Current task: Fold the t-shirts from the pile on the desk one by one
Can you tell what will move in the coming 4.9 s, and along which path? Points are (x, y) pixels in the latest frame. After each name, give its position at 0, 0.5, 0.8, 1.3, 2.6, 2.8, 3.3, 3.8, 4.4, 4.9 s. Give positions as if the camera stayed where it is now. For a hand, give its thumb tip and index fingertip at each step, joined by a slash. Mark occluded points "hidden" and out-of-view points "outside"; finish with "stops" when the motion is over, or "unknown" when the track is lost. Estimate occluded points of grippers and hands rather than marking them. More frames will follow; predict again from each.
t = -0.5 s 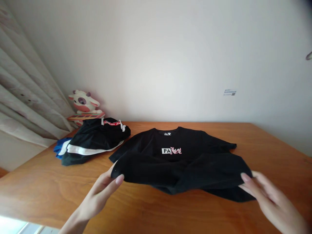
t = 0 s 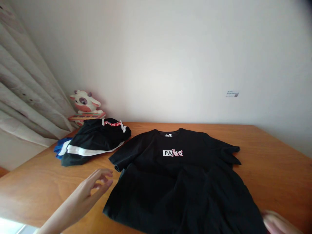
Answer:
black t-shirt with pink panther print: (177, 171) (176, 172) (176, 172) (176, 172) (180, 169) (179, 171) (178, 169) (177, 169) (181, 167) (185, 165)
left hand: (113, 185)/(115, 180) (149, 150)/(148, 144) (157, 145)/(152, 141) (153, 145)/(151, 140) (156, 155)/(163, 150) (161, 159)/(161, 154) (145, 164)/(149, 145) (135, 158)/(141, 154) (156, 135)/(161, 132) (151, 131)/(152, 128)

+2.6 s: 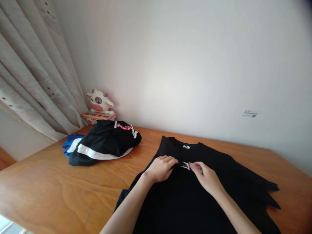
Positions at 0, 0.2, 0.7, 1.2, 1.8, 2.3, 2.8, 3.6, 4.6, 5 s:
black t-shirt with pink panther print: (193, 189) (191, 190) (190, 188) (190, 188) (193, 186) (196, 184) (197, 184) (192, 186) (193, 191) (187, 192)
left hand: (169, 168)/(177, 164) (174, 174)/(174, 168) (157, 176)/(162, 156) (147, 168)/(153, 165) (167, 145)/(172, 142) (162, 139)/(162, 137) (168, 151)/(167, 144) (165, 150)/(164, 144) (164, 168)/(165, 158) (174, 165)/(170, 154)
right hand: (193, 164)/(193, 165) (178, 158)/(181, 160) (176, 158)/(177, 155) (178, 158)/(175, 158) (175, 160)/(172, 161) (170, 161)/(167, 156) (177, 155)/(177, 152) (163, 170)/(164, 160) (171, 167)/(170, 162) (220, 169)/(222, 167)

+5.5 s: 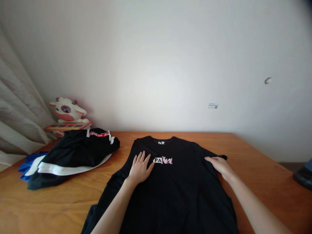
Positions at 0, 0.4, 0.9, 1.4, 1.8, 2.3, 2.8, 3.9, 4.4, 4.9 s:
right hand: (203, 155)/(207, 158) (202, 145)/(206, 144) (188, 177)/(184, 161) (189, 175)/(186, 172) (190, 174)/(187, 170) (200, 176)/(193, 175) (180, 143)/(178, 140) (187, 153)/(184, 150) (200, 173)/(198, 172) (202, 178)/(198, 178)

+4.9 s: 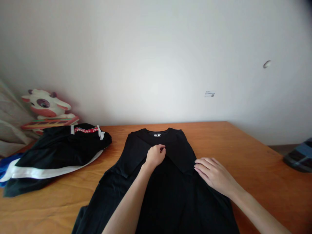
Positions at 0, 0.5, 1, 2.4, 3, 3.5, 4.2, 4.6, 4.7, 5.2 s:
black t-shirt with pink panther print: (159, 181) (159, 179) (158, 176) (157, 175) (157, 175) (155, 174) (158, 170) (157, 170) (157, 171) (157, 173)
left hand: (164, 149)/(166, 147) (165, 149)/(164, 145) (160, 150)/(161, 148) (139, 152)/(139, 146) stops
right hand: (198, 168)/(195, 168) (183, 144)/(180, 140) (174, 138)/(177, 134) (163, 143)/(169, 137) (161, 151)/(161, 147) (161, 142)/(160, 144) (176, 131)/(172, 130) (177, 131)/(173, 131) (177, 130)/(173, 129) (190, 158)/(182, 154)

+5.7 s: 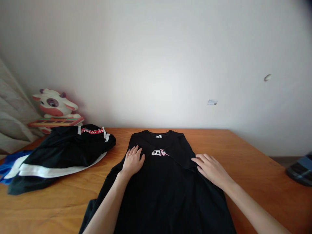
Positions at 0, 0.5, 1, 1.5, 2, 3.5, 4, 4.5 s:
black t-shirt with pink panther print: (160, 182) (159, 180) (160, 180) (158, 179) (159, 180) (163, 182) (164, 182) (169, 187)
left hand: (142, 154)/(142, 149) (142, 155)/(141, 149) (142, 155)/(141, 149) (142, 155)/(141, 149) (142, 155)/(141, 148) outside (102, 193)/(98, 204) (97, 170)/(96, 180)
right hand: (200, 165)/(192, 161) (197, 164)/(190, 163) (191, 165)/(189, 165) (165, 152)/(165, 149) (162, 147)/(163, 143) unknown

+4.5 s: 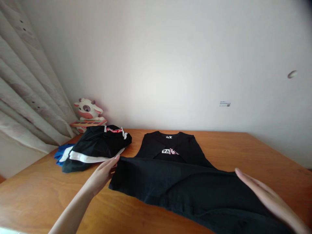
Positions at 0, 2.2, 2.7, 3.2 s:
black t-shirt with pink panther print: (178, 181) (176, 187) (175, 191) (177, 188)
left hand: (121, 156)/(119, 165) (116, 188)/(120, 191) (132, 166)/(125, 170) (131, 149)/(126, 151)

